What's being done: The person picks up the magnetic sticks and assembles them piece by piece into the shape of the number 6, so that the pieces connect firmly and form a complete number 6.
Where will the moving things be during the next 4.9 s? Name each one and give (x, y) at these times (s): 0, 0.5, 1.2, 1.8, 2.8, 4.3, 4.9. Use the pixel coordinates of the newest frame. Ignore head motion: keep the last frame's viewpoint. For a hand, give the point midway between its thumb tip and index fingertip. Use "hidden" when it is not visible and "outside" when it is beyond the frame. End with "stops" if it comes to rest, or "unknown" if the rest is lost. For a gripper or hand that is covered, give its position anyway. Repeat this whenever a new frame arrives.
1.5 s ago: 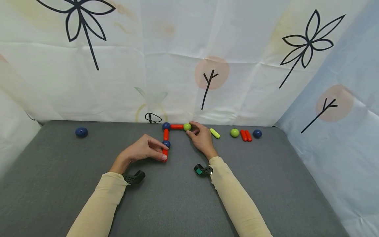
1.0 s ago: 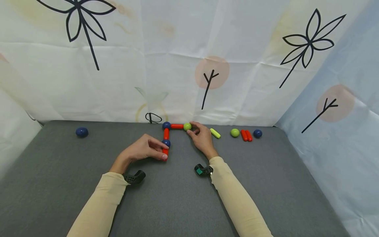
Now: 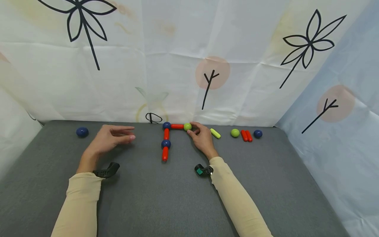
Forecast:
blue magnetic ball: (82, 132) (83, 132) (84, 132) (87, 128) (137, 140) (162, 165) (164, 165)
left hand: (132, 134) (90, 120) (83, 128) (85, 125) (135, 141) (162, 166) (164, 166)

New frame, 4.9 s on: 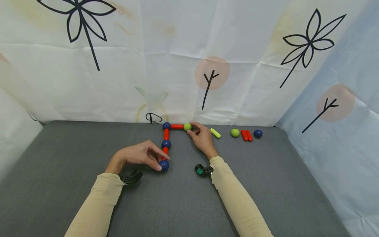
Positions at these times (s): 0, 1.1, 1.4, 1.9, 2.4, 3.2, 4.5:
left hand: (164, 166) (165, 142) (167, 143) (166, 142) stops
right hand: (188, 127) (188, 127) (187, 127) (187, 127) (188, 126) (202, 123) (210, 131)

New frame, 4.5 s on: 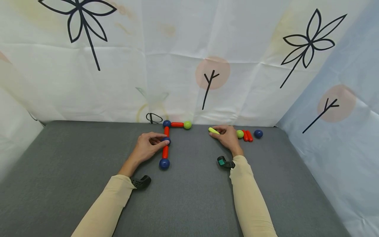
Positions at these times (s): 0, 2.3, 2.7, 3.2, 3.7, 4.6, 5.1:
yellow-green magnetic stick: (214, 131) (178, 141) stops
right hand: (211, 131) (173, 144) stops

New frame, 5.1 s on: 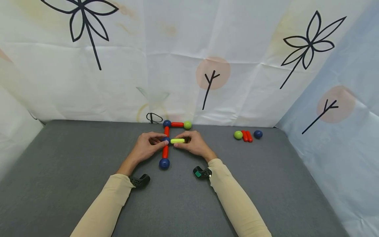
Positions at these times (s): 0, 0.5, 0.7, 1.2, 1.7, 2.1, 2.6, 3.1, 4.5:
left hand: (166, 140) (163, 142) (163, 148) (165, 163) stops
right hand: (173, 143) (173, 143) (173, 143) (173, 143) (173, 143) (173, 144) (173, 143) (173, 142) (230, 123)

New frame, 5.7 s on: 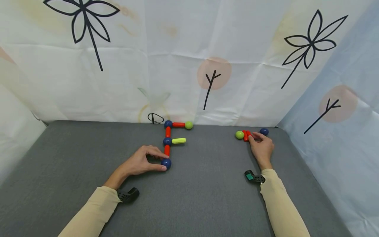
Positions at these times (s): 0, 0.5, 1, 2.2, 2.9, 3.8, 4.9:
red magnetic stick: (250, 135) (251, 136) (252, 134) (218, 130) (189, 150) (183, 156) (178, 162)
right hand: (252, 135) (251, 136) (252, 134) (218, 131) (187, 151) (182, 157) (178, 163)

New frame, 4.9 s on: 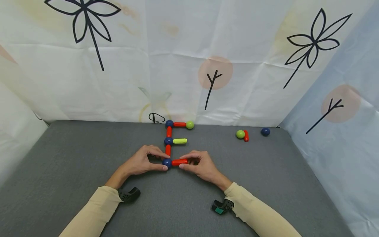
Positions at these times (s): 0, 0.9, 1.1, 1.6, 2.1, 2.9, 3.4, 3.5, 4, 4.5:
left hand: (168, 164) (167, 164) (168, 164) (166, 155) (169, 140) stops

